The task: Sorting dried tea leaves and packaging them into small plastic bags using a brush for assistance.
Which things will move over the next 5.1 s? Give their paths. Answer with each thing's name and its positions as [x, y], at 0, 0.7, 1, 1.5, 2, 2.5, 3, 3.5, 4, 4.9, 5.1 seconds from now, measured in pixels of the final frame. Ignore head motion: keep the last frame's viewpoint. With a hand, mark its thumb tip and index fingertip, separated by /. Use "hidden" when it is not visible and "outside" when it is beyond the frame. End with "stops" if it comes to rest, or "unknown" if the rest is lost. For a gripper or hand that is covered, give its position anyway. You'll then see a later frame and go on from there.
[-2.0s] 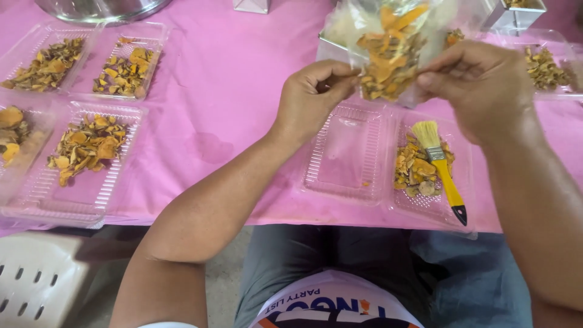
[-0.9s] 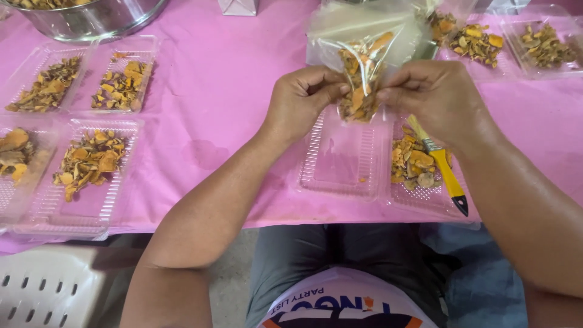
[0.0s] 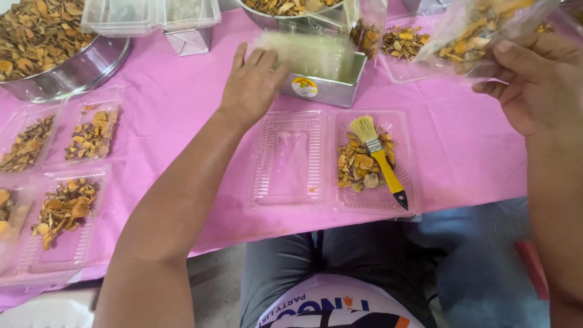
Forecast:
clear zip bag of dried slices: [478, 32] [479, 23] [491, 20] [336, 40] [294, 38] [287, 61] hidden hidden hidden hidden hidden
metal loaf tin of plastic bags: [314, 68] [315, 64] [294, 72] [216, 101] [209, 105] [206, 102] [203, 111] stops
yellow-handled brush: [379, 159] [379, 159] [379, 159] [379, 159] [379, 159] [379, 159] [377, 152] [383, 166] [382, 121] [392, 141] [352, 137]
left hand: [271, 82]/[284, 67] [286, 73]/[294, 69] [266, 89]/[274, 88] [195, 118]/[201, 121] [189, 119]/[194, 121] [204, 128]/[196, 123] [333, 238]/[355, 227] [322, 216]/[339, 210] [321, 215]/[336, 206] [322, 210]/[334, 204] [315, 217]/[327, 209]
right hand: [495, 46]/[495, 52] [491, 43]/[488, 46] [481, 46]/[486, 58] [353, 65]/[352, 61] [311, 59]/[308, 64] [364, 117]/[375, 117] [385, 164]/[379, 151] [407, 170]/[408, 171] [421, 125]/[408, 132] [436, 138]/[433, 158] [395, 135]/[377, 148]

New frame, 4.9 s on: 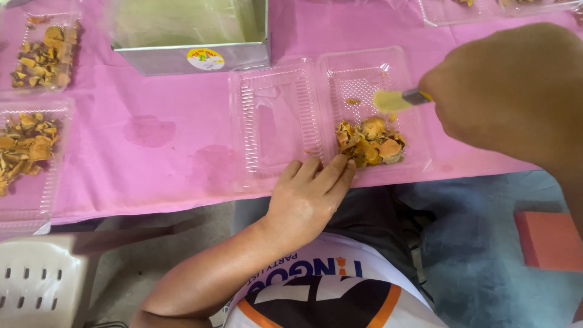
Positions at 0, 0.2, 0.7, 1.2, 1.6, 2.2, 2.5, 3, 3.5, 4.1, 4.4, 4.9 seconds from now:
yellow-handled brush: [426, 96] [377, 86] [422, 89] [437, 70] [411, 125] [409, 110] [388, 78] [376, 96] [403, 79] [396, 41] stops
left hand: [335, 171]/[350, 165] [327, 178]/[342, 170] [311, 179]/[328, 173] [310, 175]/[330, 169] [308, 176]/[329, 168] [309, 173]/[329, 167] [313, 173]/[330, 168] [314, 173]/[332, 168] [324, 181]/[333, 167] [363, 145]/[355, 149] [353, 144]/[348, 152] [339, 131]/[356, 130]
right hand: [485, 95]/[473, 120] [434, 88]/[405, 103] [455, 85]/[414, 85] [462, 90]/[443, 67] [417, 136]/[403, 118] [406, 124]/[390, 106] [383, 93]/[378, 78] [370, 106]/[360, 97] [399, 74]/[389, 73] [407, 19]/[393, 32] [412, 15]/[394, 26] [410, 21]/[397, 30]

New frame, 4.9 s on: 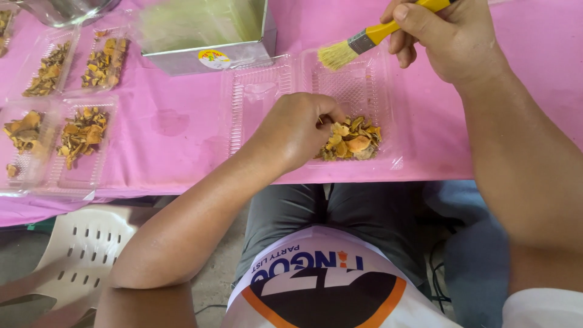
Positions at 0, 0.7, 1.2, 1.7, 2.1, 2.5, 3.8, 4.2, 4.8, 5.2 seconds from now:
yellow-handled brush: [384, 30] [403, 25] [399, 9] outside outside outside [390, 67] [415, 51] [398, 43] outside
round dried slice: [322, 121] [317, 83] [302, 72] [324, 76] [337, 79] [314, 87] stops
small orange dried slice: hidden hidden hidden hidden hidden hidden hidden [313, 92] [316, 58] [334, 65]
left hand: [324, 123]/[344, 123] [312, 81]/[314, 59] [304, 67]/[299, 32] [319, 64]/[345, 37] [328, 74]/[345, 61] [314, 128]/[321, 134] [300, 119]/[317, 120] [306, 86]/[314, 88] [309, 58]/[300, 11] [315, 68]/[338, 49]
right hand: [398, 8]/[387, 20] [422, 5]/[406, 24] outside/[408, 1] outside outside outside [383, 55]/[378, 67] [423, 30]/[407, 37] [413, 25]/[397, 33] outside

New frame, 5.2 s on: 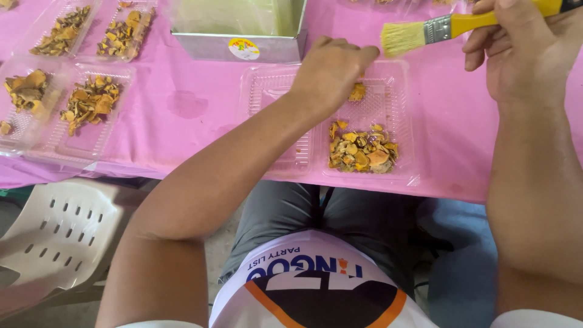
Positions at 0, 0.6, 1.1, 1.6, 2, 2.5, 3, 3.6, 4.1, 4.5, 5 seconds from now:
yellow-handled brush: [469, 23] [456, 27] [456, 27] [419, 73] [435, 58] [466, 18] [462, 22] [423, 60] [425, 24] [381, 57] [382, 59]
orange dried slice: hidden hidden hidden [340, 57] [351, 63] [351, 73] [350, 81] hidden hidden hidden hidden
small orange dried slice: hidden hidden hidden hidden hidden hidden hidden [341, 52] [349, 80] hidden hidden
left hand: [341, 74]/[366, 60] [321, 126]/[325, 131] [314, 116]/[328, 130] [330, 52]/[337, 55] [350, 53]/[350, 59] [350, 81]/[355, 84] [329, 117]/[334, 128] [333, 60]/[341, 56] [336, 72]/[347, 77] [336, 85]/[341, 88] [314, 127]/[323, 126]
right hand: outside/[488, 11] outside/[477, 16] [481, 2]/[479, 17] [430, 61]/[418, 63] [457, 24]/[447, 39] outside/[483, 13] outside/[492, 8] [435, 46]/[422, 50] [413, 45]/[408, 33] [389, 89]/[372, 74] [391, 90]/[375, 74]

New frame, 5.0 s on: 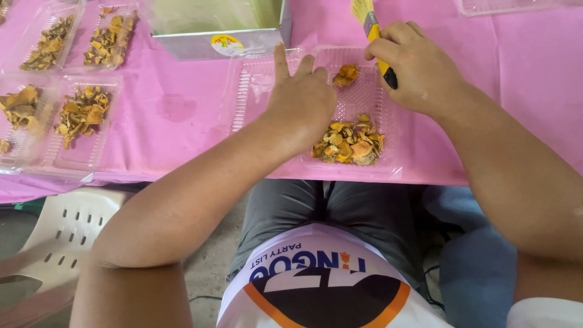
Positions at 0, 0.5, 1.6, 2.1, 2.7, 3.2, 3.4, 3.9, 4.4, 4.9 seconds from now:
yellow-handled brush: [376, 41] [390, 27] [435, 14] [426, 22] [427, 21] [433, 17] [435, 26] [420, 47] outside outside
small yellow dried slice: hidden hidden hidden hidden hidden [344, 110] [328, 66] [333, 53] [346, 53] hidden
left hand: [309, 120]/[319, 117] [310, 114]/[318, 118] [334, 56]/[344, 65] [299, 116]/[313, 134] [321, 137]/[335, 151] [324, 98]/[340, 119] [326, 62]/[331, 61] [330, 56]/[331, 51] [347, 50]/[344, 52] [335, 81]/[341, 96]
right hand: [388, 73]/[370, 58] [390, 49]/[380, 41] outside/[431, 5] [436, 1]/[416, 12] [435, 1]/[420, 12] outside/[429, 9] [463, 12]/[435, 18] [431, 19]/[411, 33] outside outside

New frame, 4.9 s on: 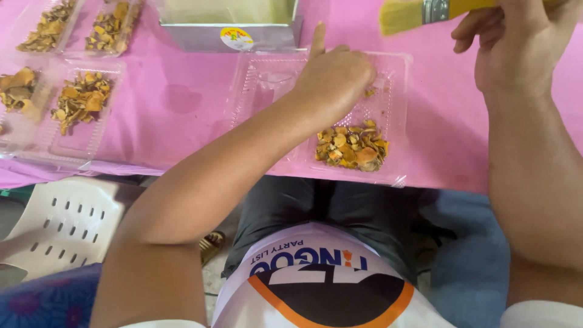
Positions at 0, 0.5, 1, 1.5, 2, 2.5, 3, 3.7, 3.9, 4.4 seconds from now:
yellow-handled brush: [469, 5] [458, 8] [458, 8] [453, 11] [453, 12] [451, 15] [456, 19] [450, 47] [438, 60] [466, 13]
pale dried slice: hidden hidden hidden [367, 158] [367, 158] [366, 141] [365, 123] [340, 58] [346, 57] [361, 74]
left hand: [341, 80]/[348, 95] [344, 150]/[350, 170] [340, 153]/[352, 170] [347, 143]/[344, 152] [342, 129]/[347, 148] [345, 153]/[351, 165] [360, 119]/[358, 128] [338, 61]/[342, 61] [344, 59]/[346, 58] [342, 61]/[362, 67]
right hand: outside/[487, 4] outside outside outside outside/[462, 2] outside/[464, 1] outside/[458, 13] [481, 11]/[450, 34] [464, 21]/[438, 39] outside/[473, 6]

